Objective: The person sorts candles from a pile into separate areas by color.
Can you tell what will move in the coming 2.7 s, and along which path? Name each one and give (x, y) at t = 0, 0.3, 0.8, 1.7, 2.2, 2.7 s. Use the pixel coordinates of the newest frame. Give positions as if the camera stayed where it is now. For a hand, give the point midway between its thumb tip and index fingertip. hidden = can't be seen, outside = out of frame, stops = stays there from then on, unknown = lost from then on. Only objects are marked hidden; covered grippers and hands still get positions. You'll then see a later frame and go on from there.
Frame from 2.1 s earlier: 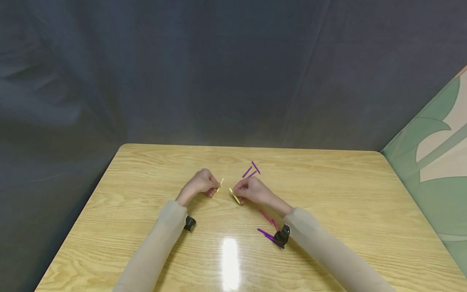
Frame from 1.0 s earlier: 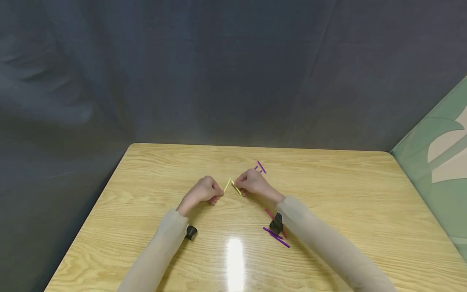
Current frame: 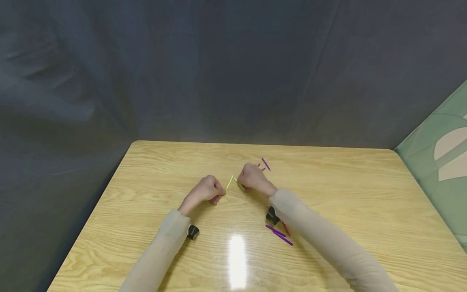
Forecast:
left hand: (229, 195) (229, 195) (230, 195) (238, 196) (246, 198) (257, 206)
right hand: (250, 183) (250, 183) (249, 184) (255, 190) (259, 193) (263, 194)

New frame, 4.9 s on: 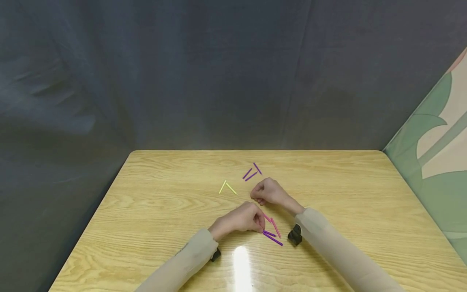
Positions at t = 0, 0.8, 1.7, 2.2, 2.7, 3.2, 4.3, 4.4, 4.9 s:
purple candle: (266, 233) (263, 225) (252, 212) (243, 203) (233, 193) (222, 187) stops
left hand: (268, 230) (263, 225) (253, 214) (243, 206) (234, 197) (224, 191) stops
right hand: (258, 196) (261, 198) (263, 201) (265, 203) (265, 204) (266, 206) stops

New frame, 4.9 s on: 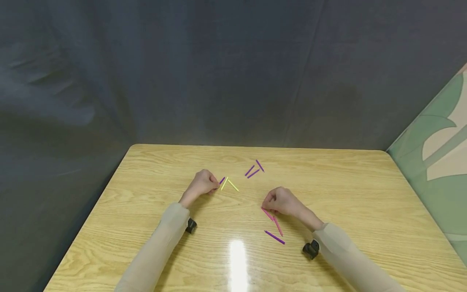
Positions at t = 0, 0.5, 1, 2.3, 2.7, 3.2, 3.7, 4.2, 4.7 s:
pink candle: (268, 214) (268, 214) (267, 214) (268, 213) (268, 211) (268, 210) (270, 206) (271, 203) (272, 200)
left hand: (224, 187) (224, 187) (224, 187) (224, 188) (223, 187) (224, 186) (228, 186) (233, 187) (241, 187)
right hand: (270, 207) (270, 209) (268, 209) (268, 206) (268, 205) (269, 203) (271, 200) (273, 196) (274, 194)

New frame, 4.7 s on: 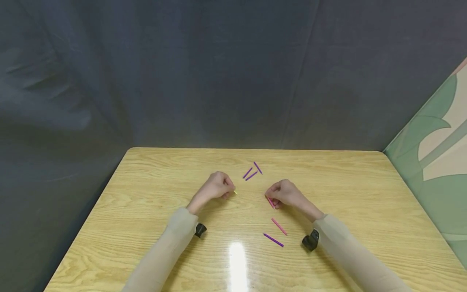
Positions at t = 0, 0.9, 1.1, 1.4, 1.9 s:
pink candle: (271, 202) (281, 196) stops
left hand: (239, 189) (253, 195) (256, 195) (261, 198) (268, 206)
right hand: (272, 196) (283, 191) (284, 190) stops

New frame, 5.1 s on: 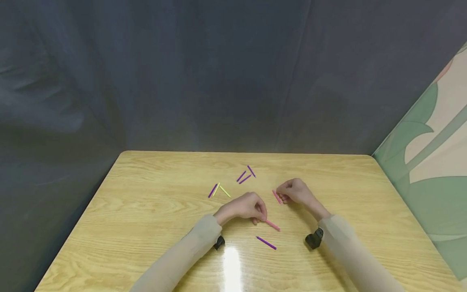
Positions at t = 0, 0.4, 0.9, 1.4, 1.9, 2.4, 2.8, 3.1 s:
pink candle: (271, 225) (268, 221) (265, 214) (265, 209) (264, 209) stops
left hand: (271, 219) (268, 216) (265, 211) stops
right hand: (283, 192) (284, 193) (284, 192) (283, 198) (275, 206) (271, 211) stops

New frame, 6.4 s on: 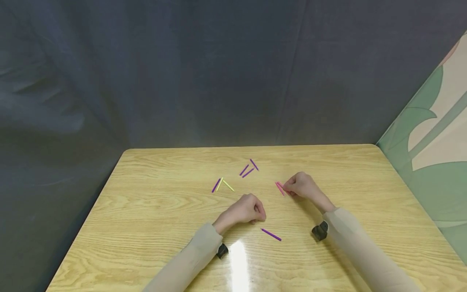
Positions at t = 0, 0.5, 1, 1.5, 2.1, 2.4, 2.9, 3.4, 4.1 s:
purple candle: (271, 234) (271, 234) (271, 234) (272, 235) (272, 234) (272, 233) (273, 231) (271, 228) (270, 217)
left hand: (268, 219) (269, 222) (270, 226) (270, 229) (269, 230) (269, 229) (270, 228) (268, 224) (268, 213)
right hand: (290, 189) (291, 191) (291, 189) (293, 189) (293, 189) (292, 189) (292, 189) (291, 193) (285, 199)

